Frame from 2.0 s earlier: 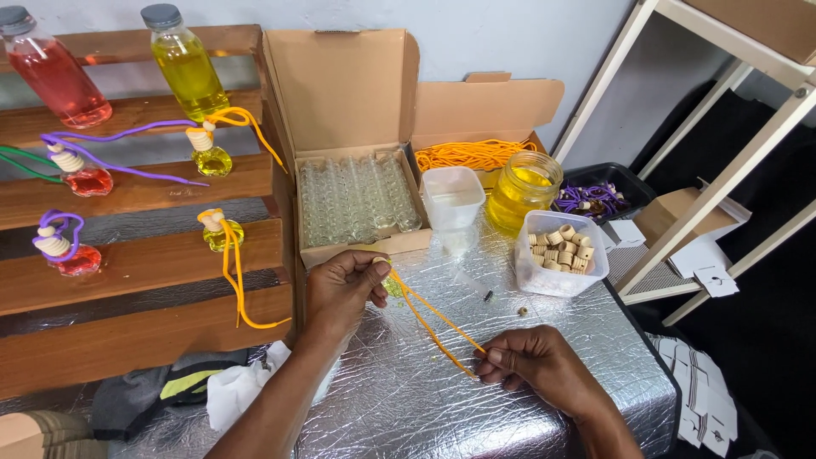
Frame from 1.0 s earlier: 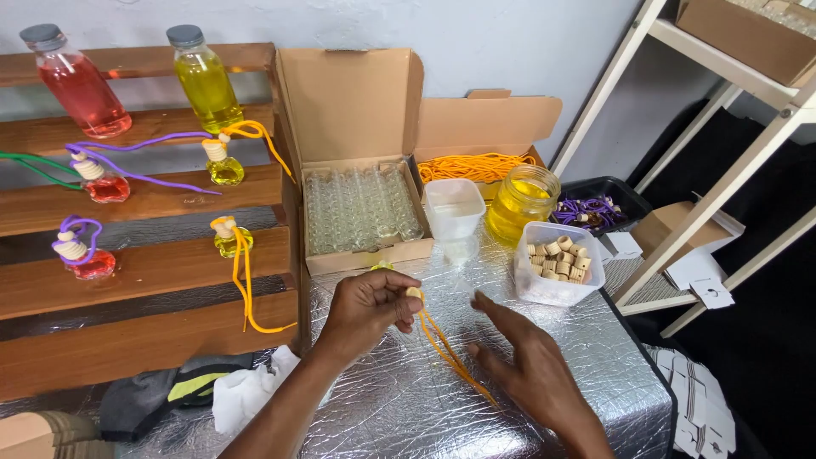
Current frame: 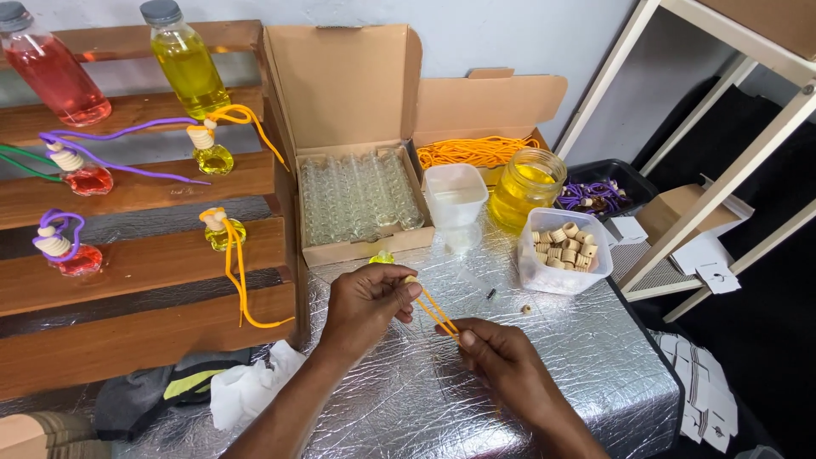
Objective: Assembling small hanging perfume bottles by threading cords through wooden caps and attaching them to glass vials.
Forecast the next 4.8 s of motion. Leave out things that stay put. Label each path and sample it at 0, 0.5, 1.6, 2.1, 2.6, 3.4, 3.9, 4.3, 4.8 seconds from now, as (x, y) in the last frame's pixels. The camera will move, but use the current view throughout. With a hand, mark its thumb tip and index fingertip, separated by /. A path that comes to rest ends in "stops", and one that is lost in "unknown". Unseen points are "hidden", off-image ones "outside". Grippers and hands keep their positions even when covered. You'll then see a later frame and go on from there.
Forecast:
orange cord: (445, 325) (508, 349) (450, 371) (437, 350) (435, 352) (437, 367) (443, 351) (446, 351) (449, 380)
wooden bottle cap: (411, 282) (445, 367) (463, 401) hidden hidden hidden hidden hidden hidden
left hand: (419, 289)/(417, 276) (453, 377)/(456, 349) (465, 334)/(466, 346) (450, 314)/(457, 318) (451, 317)/(450, 339) (458, 330)/(454, 346) (446, 313)/(449, 299) (449, 317)/(453, 297) (460, 325)/(466, 322)
right hand: (462, 335)/(438, 332) (557, 328)/(552, 317) (467, 322)/(468, 296) (453, 299)/(451, 292) (447, 297)/(447, 287) (452, 305)/(450, 298) (450, 324)/(459, 307) (450, 323)/(453, 317) (450, 343)/(454, 331)

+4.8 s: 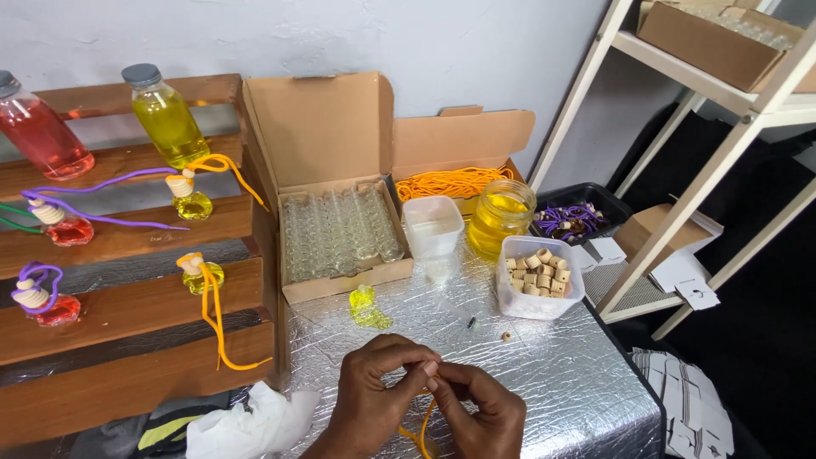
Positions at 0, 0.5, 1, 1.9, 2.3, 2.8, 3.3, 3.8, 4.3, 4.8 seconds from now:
orange cord: (426, 421) (510, 405) (519, 406) (416, 400) (407, 383) (400, 393) (401, 393) (407, 385) (406, 385) (413, 385)
wooden bottle cap: hidden (454, 440) (456, 436) (442, 429) (435, 417) (431, 416) (431, 418) (429, 420) (433, 427) (433, 428)
small wooden bead: (505, 337) (505, 337) (478, 341) (421, 350) stops
left hand: (435, 363)/(441, 360) (458, 385)/(483, 362) (489, 345)/(510, 336) (422, 357)/(428, 343) stops
right hand: (427, 382)/(431, 369) (534, 364)/(531, 357) (538, 367)/(535, 356) (441, 356)/(438, 360) (442, 348)/(440, 351) (433, 352)/(430, 355) (433, 353)/(429, 354) (428, 357)/(424, 359) (431, 355)/(427, 354) (431, 355)/(428, 362)

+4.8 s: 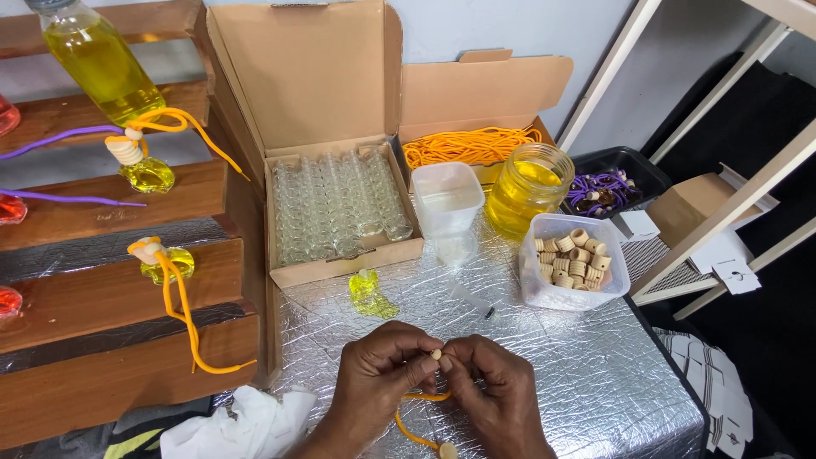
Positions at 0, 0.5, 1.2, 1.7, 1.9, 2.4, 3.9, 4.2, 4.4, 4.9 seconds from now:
orange cord: (423, 398) (425, 401) (422, 408) (427, 412) (434, 417) (386, 366) (491, 368) (504, 367) (503, 368) (430, 304)
wooden bottle cap: (447, 451) (447, 454) outside outside outside hidden (503, 448) (535, 438) (537, 438) (518, 415)
small wooden bead: (436, 354) (437, 356) (429, 363) hidden hidden hidden (501, 424) (537, 416) (537, 417) (516, 396)
small glass vial of yellow liquid: (363, 283) (363, 283) (363, 283) (363, 283) (363, 283) (363, 283) (363, 282) (362, 280) (368, 291) (421, 353)
left hand: (437, 362)/(439, 346) (438, 366)/(440, 349) (423, 356)/(423, 362) (429, 357)/(430, 363) (431, 360)/(433, 366) (277, 330)/(304, 330) (367, 300)/(347, 269) (365, 294)/(358, 276) (374, 303)/(364, 278) (428, 372)/(424, 358)
right hand: (446, 362)/(442, 370) (439, 365)/(436, 351) (425, 381)/(431, 334) (431, 378)/(424, 357) (435, 380)/(427, 369) (442, 400)/(438, 398) (496, 453)/(484, 420) (537, 445)/(535, 382) (528, 441)/(541, 386) (429, 399)/(435, 324)

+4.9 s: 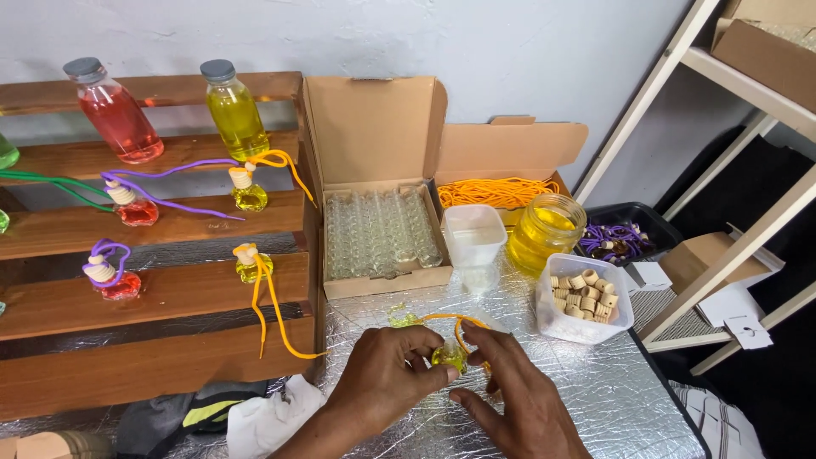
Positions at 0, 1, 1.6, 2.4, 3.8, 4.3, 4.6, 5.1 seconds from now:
wooden bottle cap: (529, 430) (499, 388) stops
small wooden bead: (528, 414) (493, 375) stops
small glass vial of yellow liquid: (449, 358) (549, 347) (431, 346) (439, 357) (406, 318) (413, 314) (436, 350) (435, 341)
left hand: (454, 372)/(451, 362) (428, 354)/(445, 343) (401, 333)/(428, 333) (401, 333)/(428, 336) (419, 352)/(414, 311) (415, 331)/(402, 290) (432, 346)/(427, 308) (444, 364)/(440, 324)
right hand: (454, 395)/(464, 330) (499, 381)/(517, 358) (433, 357)/(448, 320) (446, 357)/(462, 317) (507, 340)/(537, 300) (527, 329)/(549, 296) (524, 328)/(540, 298) (523, 329)/(532, 305)

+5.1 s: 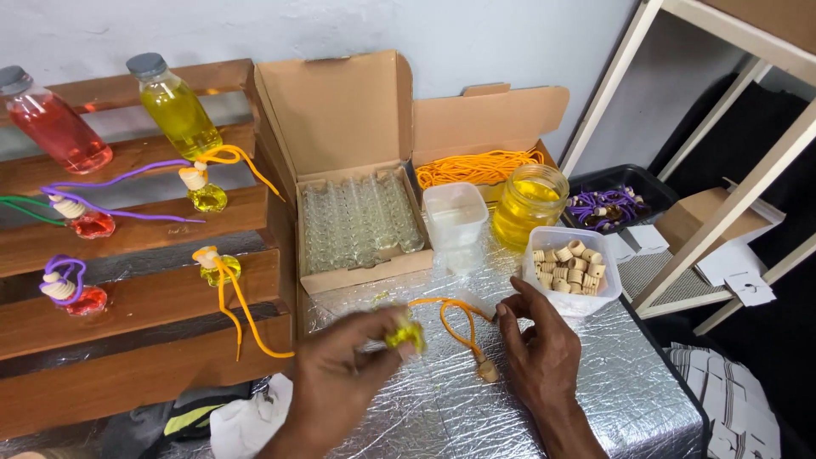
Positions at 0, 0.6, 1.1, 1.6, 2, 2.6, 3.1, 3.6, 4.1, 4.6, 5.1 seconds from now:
orange cord: (456, 317) (456, 317) (460, 323) (482, 322) (577, 290) (516, 330) (475, 344) (482, 379) (489, 416) (444, 400) (439, 393)
wooden bottle cap: (487, 371) (479, 373) (496, 367) (472, 357) (560, 315) (464, 368) (421, 365) (418, 366) (415, 360) (418, 363) (407, 360)
small wooden bead: (481, 358) (474, 358) (486, 360) (483, 344) hidden hidden hidden hidden (423, 369) (414, 359) hidden
small glass vial of yellow liquid: (404, 335) (403, 364) (405, 347) (407, 354) (409, 364) (411, 373) stops
left hand: (414, 358)/(407, 317) (405, 373)/(401, 335) (413, 359)/(407, 318) (412, 367)/(410, 341) (413, 375)/(419, 350) (418, 382)/(425, 362) (417, 384)/(420, 342) (417, 382)/(414, 340) (415, 378)/(413, 335) (414, 374)/(414, 339) (416, 382)/(410, 325)
right hand: (503, 312)/(512, 286) (471, 364)/(493, 349) (484, 372)/(487, 366) (485, 364)/(475, 342) (564, 327)/(549, 309) (474, 371)/(464, 363) (438, 374)/(419, 354) (423, 374)/(434, 367) (435, 358)/(410, 332) (429, 380)/(433, 367) (425, 381)/(405, 347)

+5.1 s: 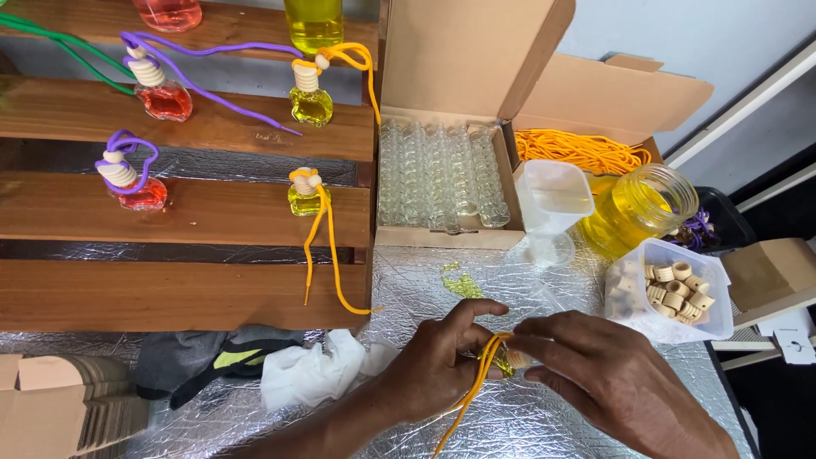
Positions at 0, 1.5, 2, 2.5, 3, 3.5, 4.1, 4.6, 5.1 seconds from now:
orange cord: (481, 376) (490, 355) (487, 351) (497, 354) (501, 365) (503, 366) (502, 384) (501, 367) (492, 337)
wooden bottle cap: (515, 357) (516, 355) (514, 353) (519, 357) (522, 369) (523, 367) (522, 390) (517, 368) (519, 341)
small wooden bead: hidden hidden hidden (534, 364) (536, 369) (539, 374) (539, 401) (537, 375) hidden
small glass vial of yellow liquid: (500, 362) (498, 371) (500, 376) (504, 386) (507, 401) (508, 402) (498, 416) (498, 398) (501, 363)
left hand: (503, 376)/(506, 313) (503, 374)/(512, 317) (498, 368)/(512, 319) (500, 377)/(518, 319) (503, 386)/(519, 337) (506, 387)/(524, 337) (496, 391)/(499, 366) (494, 377)/(511, 350) (506, 370)/(501, 308)
right hand: (524, 382)/(509, 339) (499, 389)/(502, 336) (519, 376)/(508, 345) (523, 376)/(517, 355) (535, 383)/(542, 372) (540, 387)/(544, 377) (529, 395)/(515, 383) (531, 383)/(542, 371) (539, 379)/(543, 359)

